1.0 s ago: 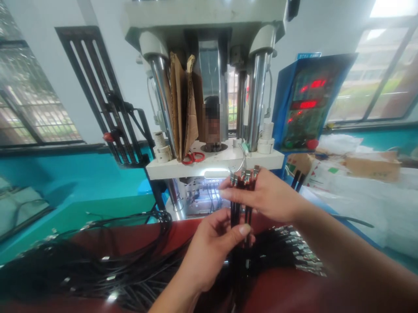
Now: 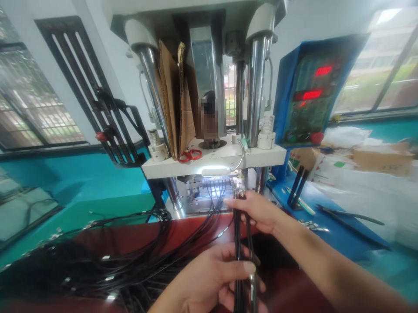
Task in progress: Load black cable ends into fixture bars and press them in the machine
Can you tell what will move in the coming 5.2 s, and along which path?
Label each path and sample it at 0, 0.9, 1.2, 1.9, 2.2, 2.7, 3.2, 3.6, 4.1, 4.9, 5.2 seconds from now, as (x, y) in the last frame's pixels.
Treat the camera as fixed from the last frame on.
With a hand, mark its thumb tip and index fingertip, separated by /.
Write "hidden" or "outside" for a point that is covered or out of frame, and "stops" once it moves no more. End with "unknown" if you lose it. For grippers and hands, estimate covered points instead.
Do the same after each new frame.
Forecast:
bunch of black cables with metal plugs: (243, 245) (248, 257) (245, 264) (244, 259) (243, 255) (251, 257) (234, 248) (234, 250) (235, 253) stops
long metal fixture bar: hidden hidden (237, 208) (257, 216) (258, 204) (266, 192) (241, 200) (236, 200) (234, 200) (234, 201) (231, 203)
left hand: (255, 266)/(257, 261) (252, 235)/(252, 233) (247, 241)/(247, 238) (248, 232)/(248, 227) (249, 221)/(248, 221) (267, 235)/(264, 231) (243, 214)/(243, 221) (246, 218)/(245, 226) (247, 222)/(246, 228) stops
right hand: (225, 200)/(233, 205) (232, 206)/(230, 216) (240, 207)/(238, 206) (271, 227)/(260, 225) (268, 218)/(266, 221) (271, 202)/(272, 207) (249, 200)/(245, 212) (246, 202)/(240, 210) (245, 205)/(238, 208) (246, 207)/(239, 209) (244, 211)/(237, 211)

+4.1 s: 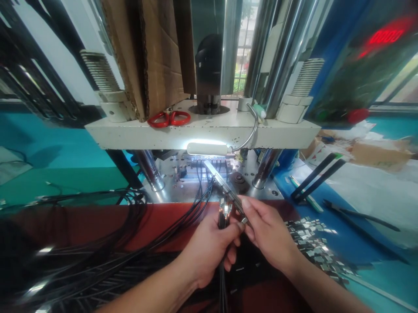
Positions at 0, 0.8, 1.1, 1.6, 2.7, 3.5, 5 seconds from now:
left hand: (243, 223)/(241, 230) (246, 224)/(243, 228) (247, 224)/(243, 234) (242, 223)/(242, 227) (230, 206)/(235, 212) (239, 221)/(236, 228) (239, 217)/(237, 225)

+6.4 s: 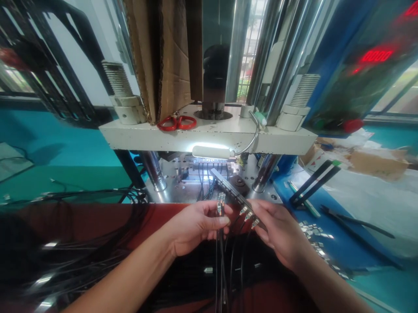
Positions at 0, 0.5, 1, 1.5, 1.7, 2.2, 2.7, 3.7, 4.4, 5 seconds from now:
long metal fixture bar: (237, 197) (235, 198) (231, 200) (231, 200) (231, 201) (228, 204) (227, 203) (231, 203) (228, 207) (232, 203)
left hand: (231, 222)/(232, 214) (232, 211)/(229, 212) (235, 214)/(232, 216) (233, 214)/(232, 213) (232, 212)/(231, 216) (233, 219)/(230, 223) (233, 218)/(230, 225) (228, 208)/(224, 215) (227, 211)/(224, 216) (217, 195)/(216, 202)
right hand: (250, 200)/(239, 206) (249, 203)/(239, 211) (247, 205)/(235, 209) (247, 204)/(237, 209) (247, 206)/(236, 209) (245, 208)/(234, 206) (244, 212)/(232, 209) (248, 206)/(236, 212) (244, 212)/(234, 211) (249, 208)/(237, 213)

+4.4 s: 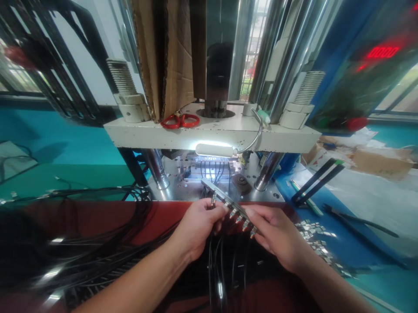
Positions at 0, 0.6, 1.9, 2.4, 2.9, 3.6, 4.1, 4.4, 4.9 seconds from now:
left hand: (230, 208)/(227, 213) (221, 193)/(219, 199) (225, 208)/(224, 208) (218, 195)/(212, 195) (220, 195)/(216, 206) (219, 197)/(218, 209) (216, 193)/(216, 208) (214, 195)/(215, 206) (219, 200)/(217, 210)

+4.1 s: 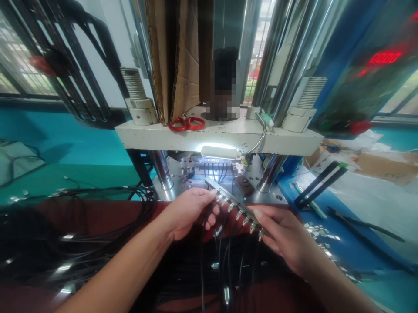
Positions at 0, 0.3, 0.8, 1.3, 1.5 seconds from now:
bunch of black cables with metal plugs: (227, 259) (227, 259) (227, 261) (247, 275) (243, 275)
long metal fixture bar: (237, 205) (237, 205) (236, 206) (272, 227) (266, 227)
bunch of black cables with metal plugs: (214, 175) (214, 175) (214, 175) (212, 191) (211, 193)
left hand: (221, 193)/(220, 208) (218, 195)/(219, 206) (223, 200)/(221, 210) (227, 222)/(220, 197) (214, 219)/(219, 195)
right hand: (253, 207)/(240, 206) (253, 206)/(241, 205) (252, 210)/(240, 208) (285, 241)/(280, 238) (277, 236)/(275, 249)

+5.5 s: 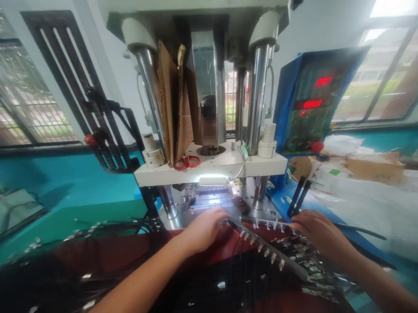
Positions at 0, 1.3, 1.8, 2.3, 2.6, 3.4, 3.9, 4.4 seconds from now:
bunch of black cables with metal plugs: (248, 283) hidden (223, 232) stops
long metal fixture bar: (266, 247) hidden (213, 192) (214, 193) hidden hidden hidden hidden

